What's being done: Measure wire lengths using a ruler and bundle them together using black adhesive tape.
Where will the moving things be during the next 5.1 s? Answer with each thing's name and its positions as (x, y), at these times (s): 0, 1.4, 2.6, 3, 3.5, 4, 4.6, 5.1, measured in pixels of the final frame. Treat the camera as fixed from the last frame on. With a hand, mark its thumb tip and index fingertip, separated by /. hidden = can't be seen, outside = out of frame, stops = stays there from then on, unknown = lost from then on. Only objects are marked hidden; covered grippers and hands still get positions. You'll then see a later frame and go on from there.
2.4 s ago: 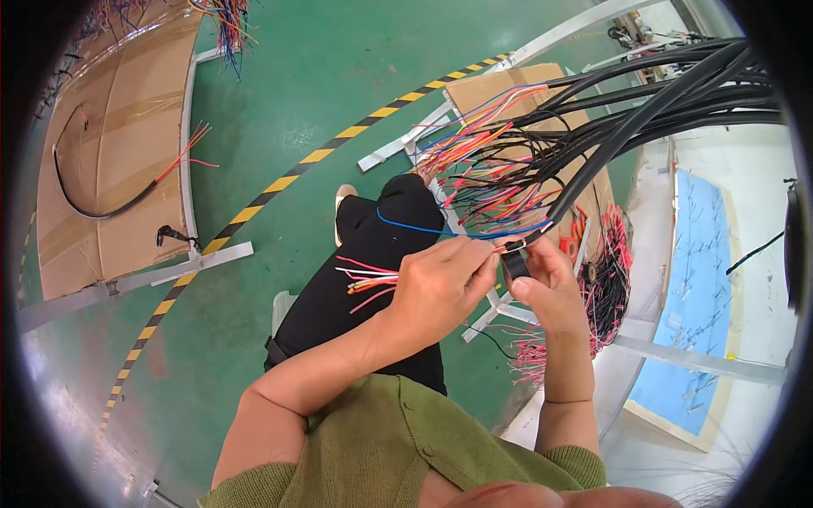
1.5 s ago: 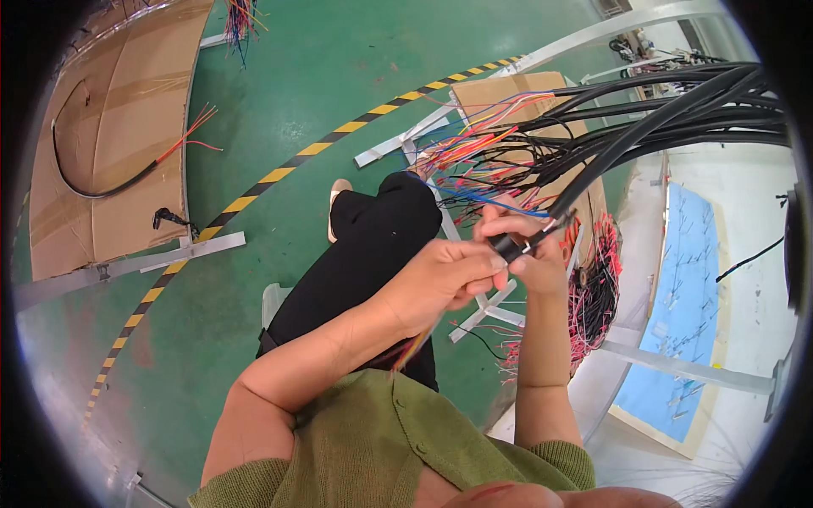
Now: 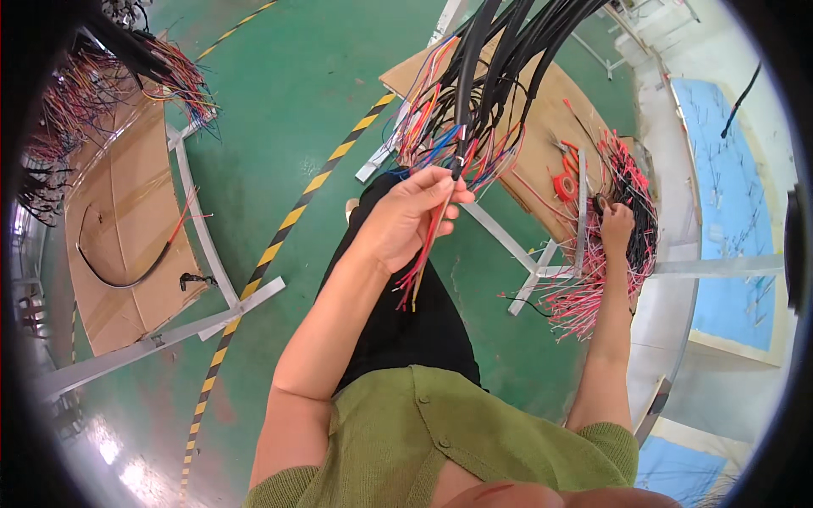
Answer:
black-sleeved cable with colored wires: (461, 137) (512, 147) (510, 153) (507, 159) (505, 149) (514, 146) (497, 151) (493, 150)
steel ruler: (582, 210) (580, 207) (529, 259) (531, 262) (532, 264) (531, 270) (512, 264) (597, 215)
left hand: (445, 177)/(456, 182) (505, 191)/(515, 181) (511, 190)/(522, 185) (506, 186)/(515, 183) (496, 174)/(504, 167) (494, 170)/(503, 163) (486, 154)/(484, 136) (482, 168)/(490, 174)
right hand: (609, 201)/(612, 200) (581, 205)/(584, 201) (511, 304)/(514, 273) (524, 294)/(522, 262) (505, 279)/(490, 291) (508, 289)/(490, 301) (502, 293)/(494, 307) (586, 218)/(576, 218)

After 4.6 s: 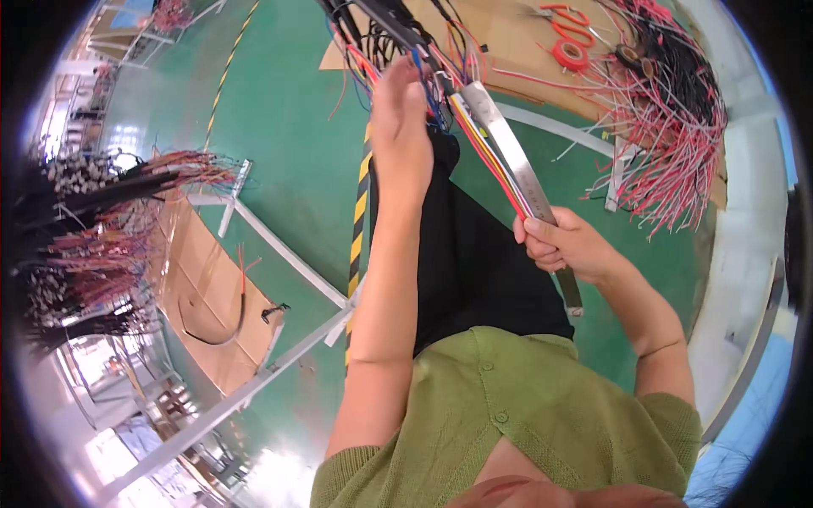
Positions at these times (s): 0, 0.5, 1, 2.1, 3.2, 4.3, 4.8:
black-sleeved cable with colored wires: (438, 70) (417, 77) (439, 84) (372, 125) (383, 105) (392, 124) (405, 110)
steel ruler: (523, 184) (626, 76) (613, 59) (613, 59) (613, 59) (624, 57) (623, 48)
left hand: (410, 86)/(404, 67) (416, 103)/(432, 102) (432, 122)/(449, 123) (394, 169)/(409, 171) (402, 188)/(429, 188) (404, 167)/(427, 185) (416, 153)/(440, 169)
right hand: (526, 223)/(525, 241) (616, 84)/(609, 89) (490, 106)/(471, 103) (389, 146)/(385, 143) (396, 136)/(397, 137) (628, 70)/(634, 64) (637, 67)/(634, 49)

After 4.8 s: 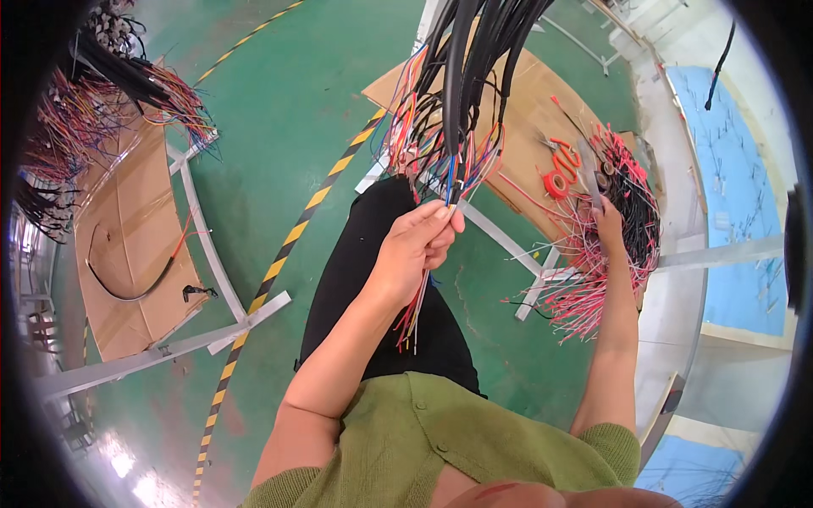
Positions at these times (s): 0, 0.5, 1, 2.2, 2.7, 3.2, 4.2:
black-sleeved cable with colored wires: (453, 171) (444, 165) (445, 165) (450, 166) (454, 168) (447, 173) (429, 184)
steel ruler: (592, 188) (470, 252) (468, 257) (473, 267) (474, 260) (474, 260) (595, 212)
right hand: (596, 205)/(600, 191) (474, 320)/(478, 291) (467, 323)/(472, 297) (464, 323)/(474, 300) (460, 313)/(470, 291) (459, 315)/(470, 290) (592, 191)/(597, 184)

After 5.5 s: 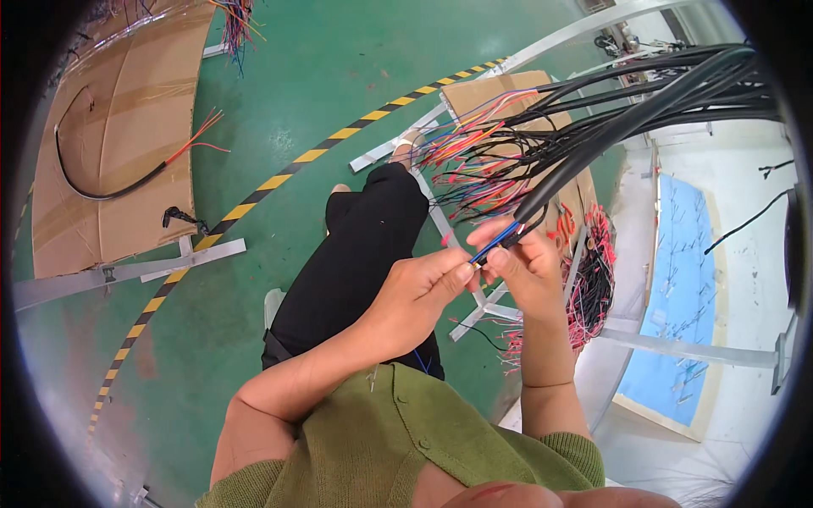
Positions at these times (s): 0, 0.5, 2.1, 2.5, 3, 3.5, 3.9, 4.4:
black-sleeved cable with colored wires: (508, 231) (521, 237) (439, 167) (416, 172) (444, 182) (473, 210) (519, 250) (530, 260)
black tape roll: (582, 251) (582, 251) (582, 251) (582, 251) (585, 258) (575, 273) (501, 248) (490, 267)
left hand: (471, 266)/(469, 285) (485, 275)/(490, 297) (426, 198)/(418, 225) (412, 204)/(401, 230) (438, 209)/(425, 234) (455, 242)/(455, 262) (476, 277)/(468, 298) (482, 285)/(470, 320)
right hand: (491, 253)/(477, 244) (508, 250)/(492, 249) (597, 258)/(597, 252) (591, 247)/(589, 243) (581, 261)/(590, 258) (561, 294)/(557, 252) (509, 282)/(467, 215) (519, 307)/(486, 255)

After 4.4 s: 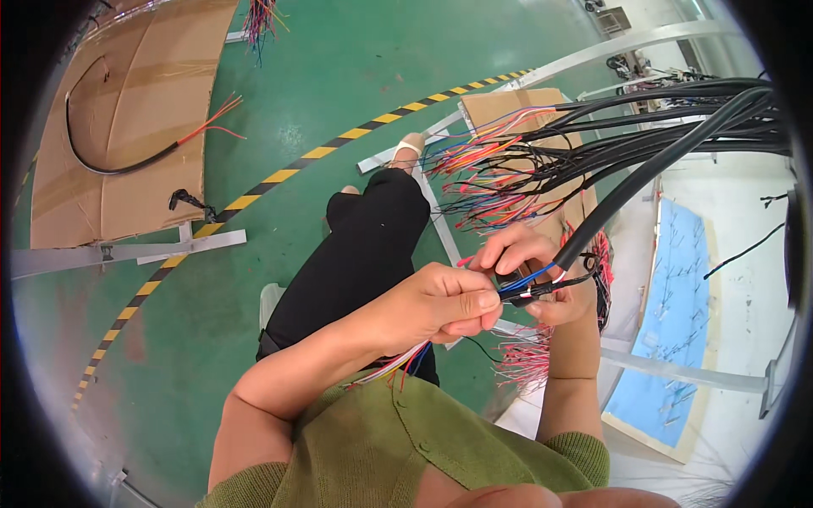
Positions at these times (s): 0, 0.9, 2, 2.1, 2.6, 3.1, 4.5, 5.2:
black-sleeved cable with colored wires: (546, 273) (528, 227) (523, 214) (524, 188) (533, 213) (540, 227) (635, 284) (624, 275)
black tape roll: (514, 277) (509, 282) (499, 246) (499, 244) (546, 279) (565, 295) stops
left hand: (499, 294)/(484, 328) (466, 254)/(469, 249) (475, 234)/(480, 232) (484, 213)/(486, 211) (515, 220)/(518, 242) (521, 262)/(515, 262) (648, 288)/(665, 283) (630, 264)/(646, 262)
right hand: (531, 318)/(504, 265) (529, 310)/(495, 253) (499, 223)/(490, 235) (499, 216)/(492, 224) (573, 281)/(572, 287) (560, 257)/(534, 240) (631, 297)/(630, 289) (635, 291)/(631, 286)

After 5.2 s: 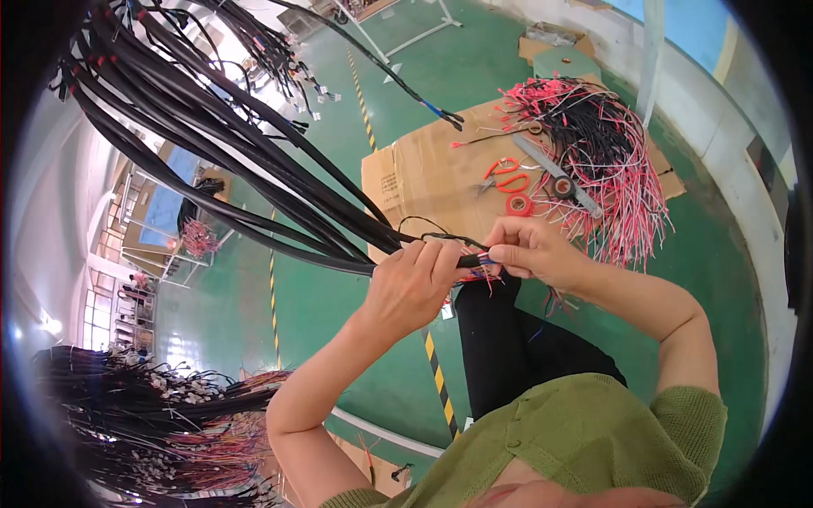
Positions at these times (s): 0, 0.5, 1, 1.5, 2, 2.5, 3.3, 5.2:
black-sleeved cable with colored wires: (475, 260) (448, 236) (451, 213) (455, 212) (443, 202) (439, 230) (425, 261) (434, 250)
thin black tape roll: (535, 127) (535, 127) (535, 127) (535, 127) (535, 127) (524, 174) (489, 283) (449, 306)
left hand: (457, 267)/(453, 246) (421, 250)/(422, 206) (434, 229)/(427, 215) (430, 227)/(418, 228) (413, 218)/(397, 223) (410, 246)/(396, 248) (483, 291)/(477, 272) (411, 258)/(411, 248)
right hand: (491, 250)/(487, 253) (558, 186)/(557, 179) (496, 163)/(486, 168) (542, 161)/(533, 165) (569, 151)/(564, 150) (535, 126)/(532, 126) (499, 271)/(488, 267) (454, 296)/(446, 293)

